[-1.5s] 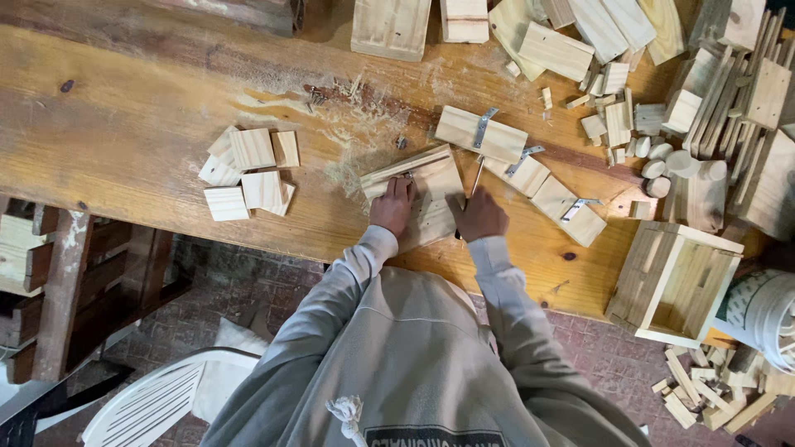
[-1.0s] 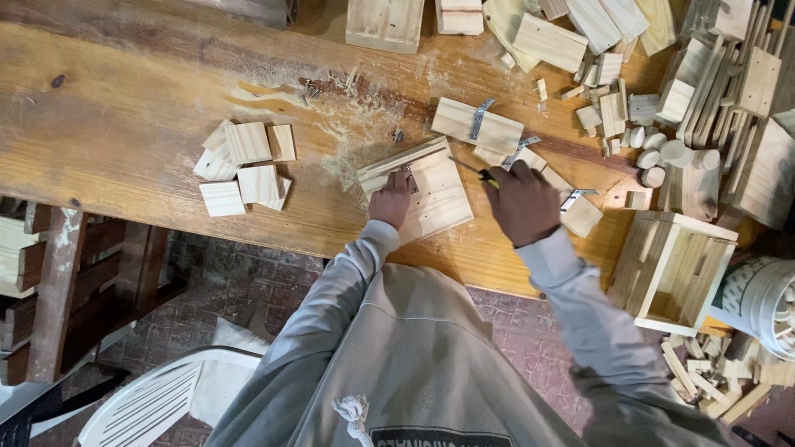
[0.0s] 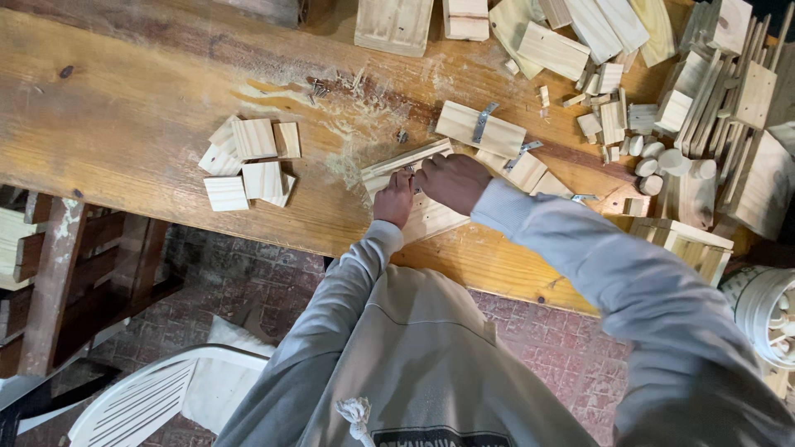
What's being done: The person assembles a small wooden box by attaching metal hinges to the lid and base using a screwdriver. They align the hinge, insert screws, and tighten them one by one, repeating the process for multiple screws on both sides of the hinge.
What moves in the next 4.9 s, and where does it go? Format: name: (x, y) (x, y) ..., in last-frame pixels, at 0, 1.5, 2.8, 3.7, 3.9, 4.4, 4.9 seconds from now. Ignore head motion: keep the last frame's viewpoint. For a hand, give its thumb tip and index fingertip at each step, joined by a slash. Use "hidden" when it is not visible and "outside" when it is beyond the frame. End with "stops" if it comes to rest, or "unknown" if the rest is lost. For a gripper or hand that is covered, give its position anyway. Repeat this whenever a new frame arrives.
left hand: (413, 179)/(409, 177) (414, 177)/(409, 180) (416, 162)/(423, 155) (416, 161)/(425, 148) stops
right hand: (434, 180)/(431, 177) (442, 169)/(449, 173) (424, 168)/(425, 177) (437, 169)/(431, 149) (439, 168)/(437, 165) (444, 164)/(443, 161) (443, 172)/(435, 156)

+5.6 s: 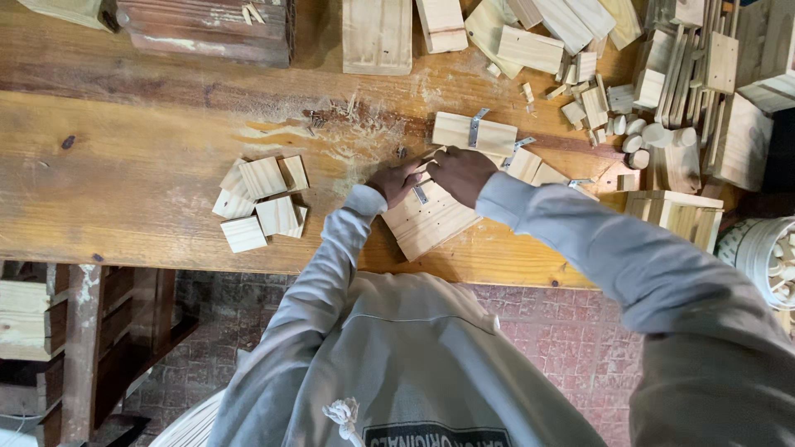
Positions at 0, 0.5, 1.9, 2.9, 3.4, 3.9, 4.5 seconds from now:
left hand: (419, 174)/(425, 159) (425, 181)/(435, 154) (420, 179)/(419, 168) (424, 188)/(419, 179) (428, 188)/(413, 190) (430, 189)/(422, 179) (430, 186)/(422, 177)
right hand: (451, 178)/(434, 163) (430, 177)/(440, 180) (433, 177)/(438, 185) (442, 186)/(442, 179) (432, 191)/(433, 177) (426, 192)/(437, 179) (434, 186)/(444, 179)

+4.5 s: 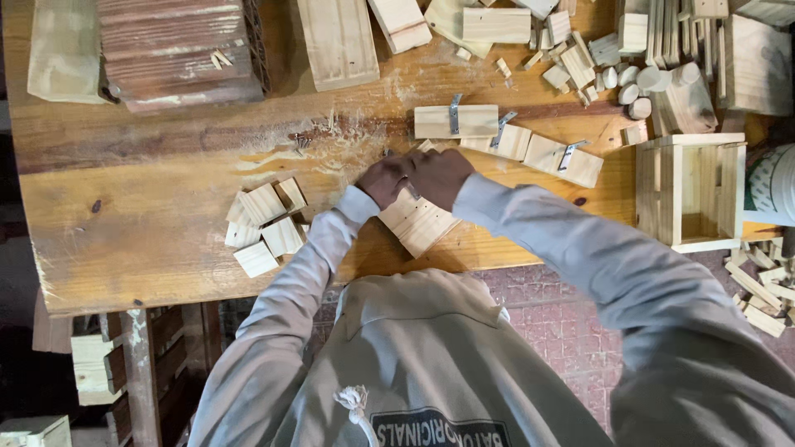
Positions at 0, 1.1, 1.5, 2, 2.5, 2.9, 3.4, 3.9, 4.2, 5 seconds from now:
black and yellow screwdriver: hidden hidden hidden (456, 177) (480, 182) stops
wooden box base with one side wall: (416, 209) (420, 207) (416, 210) (418, 201) (418, 199) (417, 205) (412, 201) (407, 189) (406, 183) (408, 177)
left hand: (419, 180)/(412, 172) (421, 184)/(416, 169) (417, 188)/(411, 177) (392, 185)/(383, 155) (382, 209)/(358, 190) (378, 202)/(364, 180) (373, 192)/(355, 174) (355, 224)/(350, 210) (362, 178)/(357, 182) (379, 172)/(364, 159)
right hand: (417, 178)/(427, 169) (419, 179)/(432, 178) (421, 187)/(433, 181) (465, 184)/(486, 195) (481, 192)/(497, 191) (479, 197)/(488, 192) (446, 199)/(454, 187) (450, 189)/(449, 174) (443, 196)/(447, 181) (443, 132)/(442, 93)

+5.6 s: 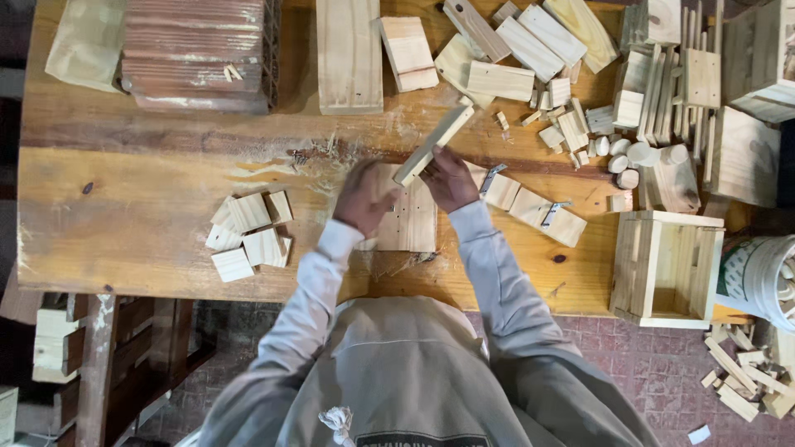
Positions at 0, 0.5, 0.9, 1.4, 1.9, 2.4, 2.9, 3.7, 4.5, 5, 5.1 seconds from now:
wooden side panel with metal bracket: (434, 144) (416, 160) (401, 161) (401, 165) (404, 173) stops
left hand: (393, 180)/(368, 160) (381, 159)/(394, 148) (383, 161)/(393, 150) (397, 165)/(395, 156) (399, 168)/(404, 159) (404, 170)/(406, 159) (404, 170)/(407, 159) (410, 165)/(414, 160) (401, 174)/(406, 160) stops
right hand: (429, 151)/(434, 146) (438, 170)/(445, 169) (422, 166)/(419, 155) (411, 169)/(406, 157) (410, 213)/(407, 202) (404, 222)/(401, 204) (404, 223)/(402, 204) stops

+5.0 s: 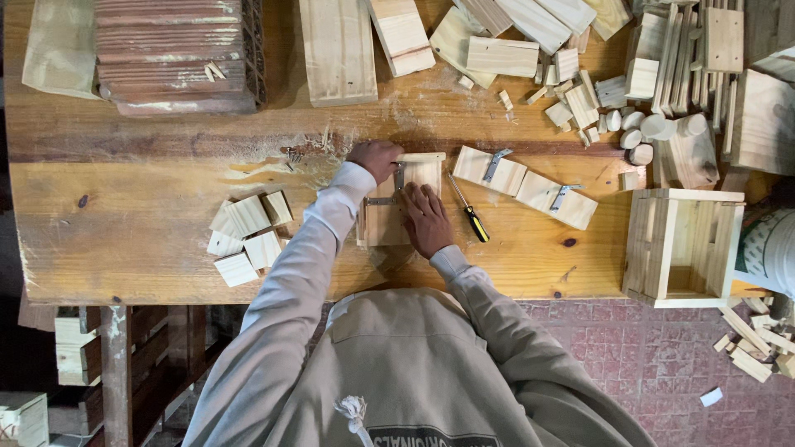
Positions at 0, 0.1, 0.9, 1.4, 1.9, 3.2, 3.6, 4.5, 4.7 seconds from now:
left hand: (396, 166)/(400, 154) (400, 166)/(402, 155) (398, 168)/(400, 154) (398, 168)/(401, 153) (397, 167)/(399, 148) (395, 165)/(398, 150) (395, 165)/(398, 148) (338, 143)/(332, 134) (289, 166)/(288, 163)

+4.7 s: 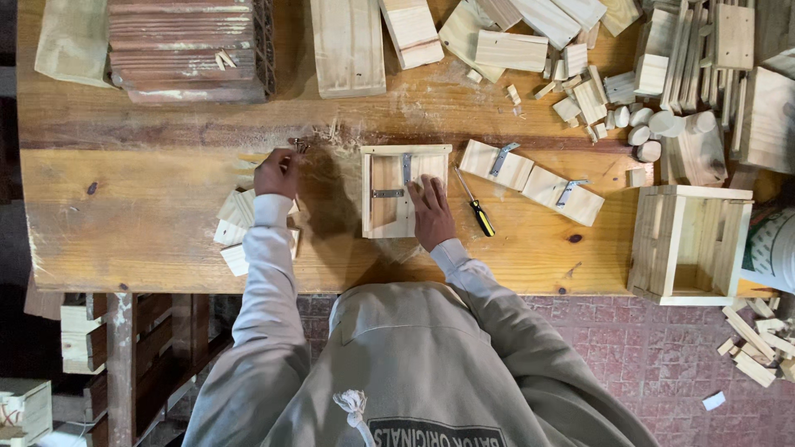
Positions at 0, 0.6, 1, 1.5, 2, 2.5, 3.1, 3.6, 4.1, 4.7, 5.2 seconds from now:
black and yellow screwdriver: (476, 205) (476, 205) (476, 205) (476, 205) (470, 199) (471, 200) (463, 174) (429, 168) (417, 172) (404, 179) (403, 178)
left hand: (296, 155)/(294, 153) (293, 158)/(287, 159) (311, 151)/(306, 149) (425, 197)/(425, 195) (399, 180)/(400, 174) (403, 179)/(403, 173) stops
right hand: (417, 207)/(408, 182) (419, 208)/(409, 182) (423, 207)/(413, 182) (442, 208)/(433, 178) (478, 196)/(472, 188) (470, 202)/(481, 197) (473, 182)/(475, 171) (445, 157)/(442, 161) (432, 159)/(425, 162) (406, 176)/(412, 165) (409, 177)/(425, 165)

